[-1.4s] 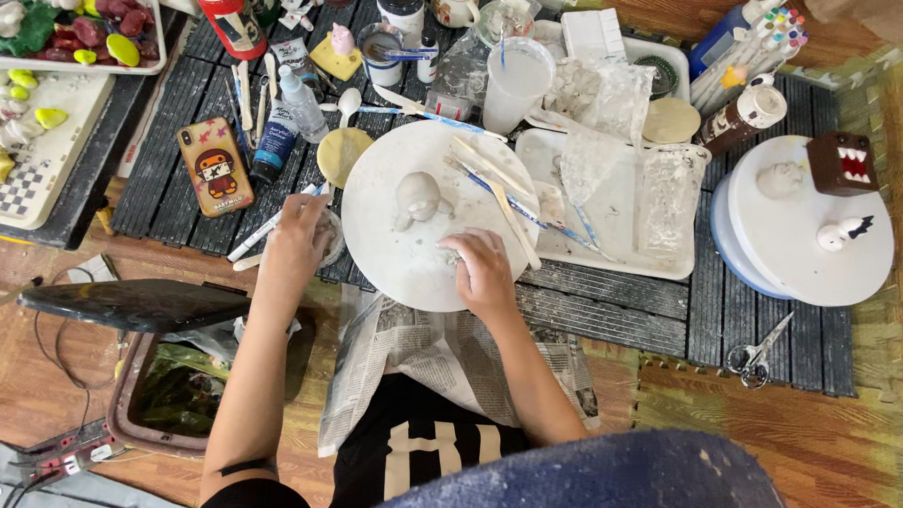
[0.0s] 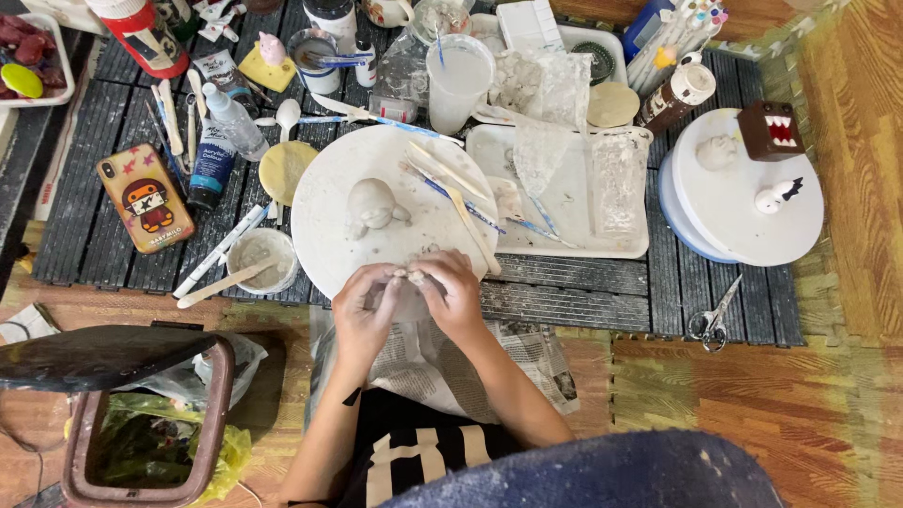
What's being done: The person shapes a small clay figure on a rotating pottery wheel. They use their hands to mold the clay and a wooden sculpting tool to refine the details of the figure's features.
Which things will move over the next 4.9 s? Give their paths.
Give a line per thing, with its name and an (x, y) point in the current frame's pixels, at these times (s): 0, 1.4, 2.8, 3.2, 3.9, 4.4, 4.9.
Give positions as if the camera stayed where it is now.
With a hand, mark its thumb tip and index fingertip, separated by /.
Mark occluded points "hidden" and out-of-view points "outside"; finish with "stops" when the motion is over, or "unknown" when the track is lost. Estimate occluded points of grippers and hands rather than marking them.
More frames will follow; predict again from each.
small lump of gray clay: (415, 275) (409, 276) (418, 269) (427, 274) (441, 275) (439, 270) (437, 268)
left hand: (398, 283)/(396, 271) (413, 290)/(402, 265) (408, 277)/(404, 261) (413, 282)/(413, 266) (403, 264)/(374, 229) (390, 184)/(396, 180) (363, 149)/(400, 180)
right hand: (416, 274)/(415, 259) (418, 286)/(411, 267) (436, 271)/(425, 255) (432, 283)/(433, 262) (444, 277)/(435, 263) (439, 276)/(433, 260) (436, 277)/(430, 260)

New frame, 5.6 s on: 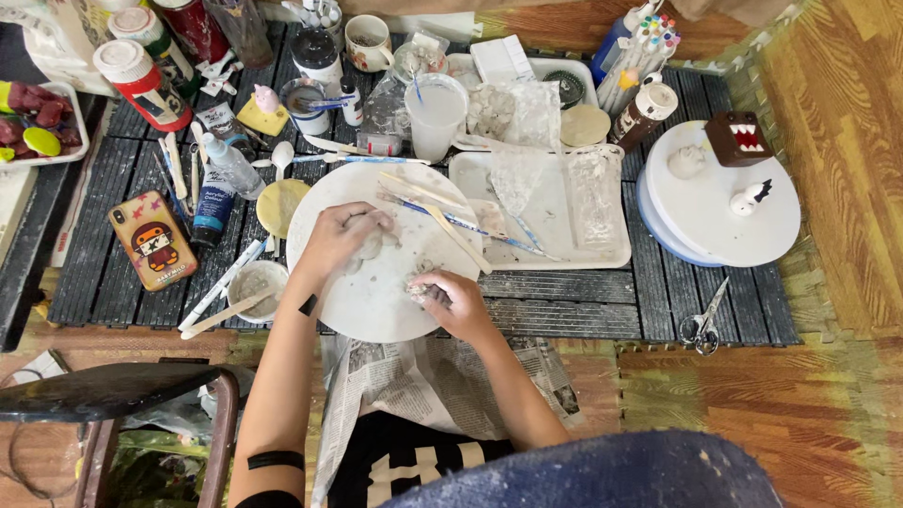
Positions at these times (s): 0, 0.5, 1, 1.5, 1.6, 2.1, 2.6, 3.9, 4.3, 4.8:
small lump of gray clay: (422, 291) (422, 291) (422, 289) (423, 290) (423, 289) (446, 269) (440, 277) (451, 265) (439, 280) hidden
left hand: (376, 215)/(387, 225) (360, 207)/(384, 217) (322, 197)/(369, 216) (335, 198)/(371, 226) (345, 198)/(369, 231) (313, 204)/(379, 206) (271, 210)/(345, 191) (291, 214)/(333, 200) (371, 285)/(367, 271) (390, 292)/(392, 258)
right hand: (422, 298)/(414, 282) (422, 299)/(413, 281) (423, 298)/(414, 281) (421, 297)/(413, 281) (421, 298)/(414, 281) (447, 268)/(438, 249) (444, 269)/(432, 267) (453, 260)/(440, 246) (439, 274)/(428, 271) (446, 299)/(427, 257)

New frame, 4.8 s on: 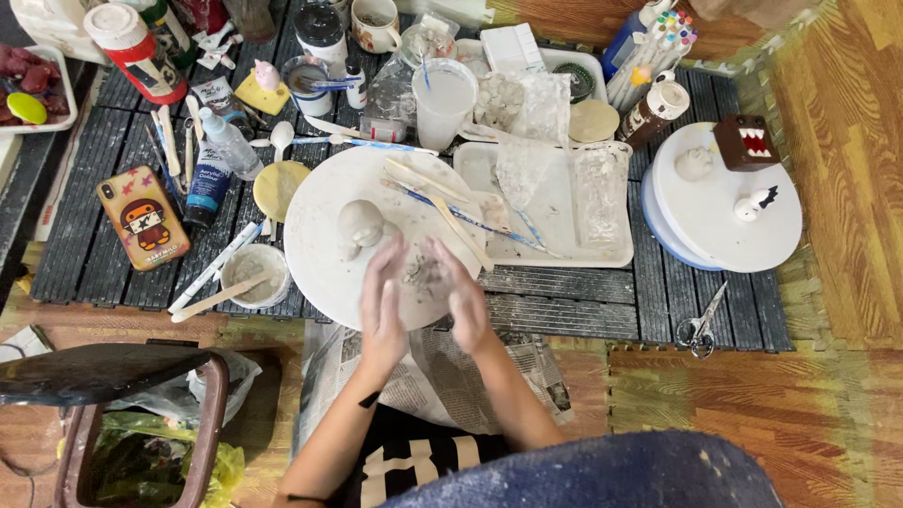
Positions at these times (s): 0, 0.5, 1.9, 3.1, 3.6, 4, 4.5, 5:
left hand: (396, 282)/(398, 246) (405, 267)/(424, 226) (315, 266)/(377, 217) (353, 297)/(404, 232) (357, 346)/(393, 241) (322, 406)/(338, 276) (359, 378)/(371, 253) (355, 403)/(380, 271)
right hand: (452, 291)/(434, 246) (423, 283)/(443, 209) (358, 407)/(331, 309) (392, 409)/(384, 272) (376, 403)/(385, 291) (361, 443)/(341, 330) (362, 382)/(382, 271) (362, 371)/(399, 266)

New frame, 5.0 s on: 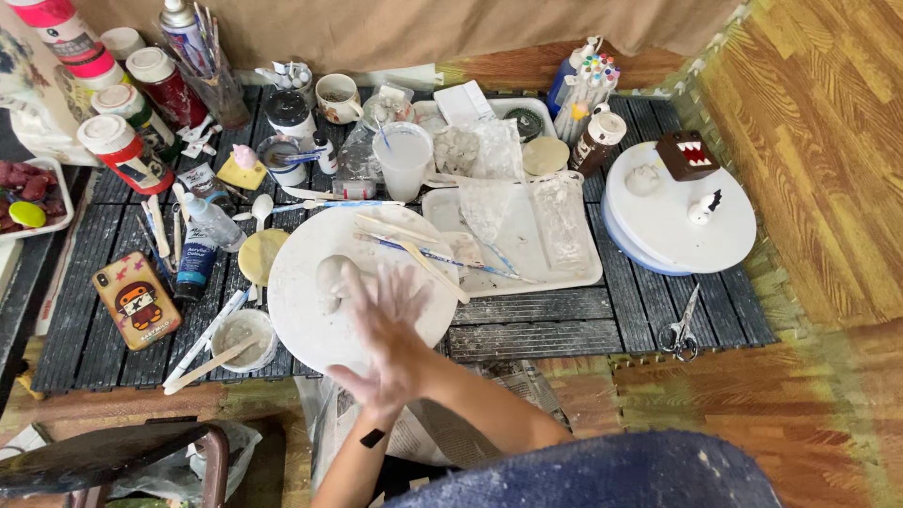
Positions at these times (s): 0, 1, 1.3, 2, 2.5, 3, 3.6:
left hand: (332, 420)/(344, 296) (327, 362)/(363, 294) (264, 345)/(319, 255) (357, 308)/(387, 290) (385, 324)/(390, 290) (403, 330)/(395, 304) (402, 334)/(401, 307)
right hand: (338, 392)/(362, 290) (352, 376)/(332, 289) (345, 475)/(307, 386) (377, 349)/(370, 325) (404, 334)/(405, 307) (409, 338)/(404, 308) (404, 340)/(400, 319)

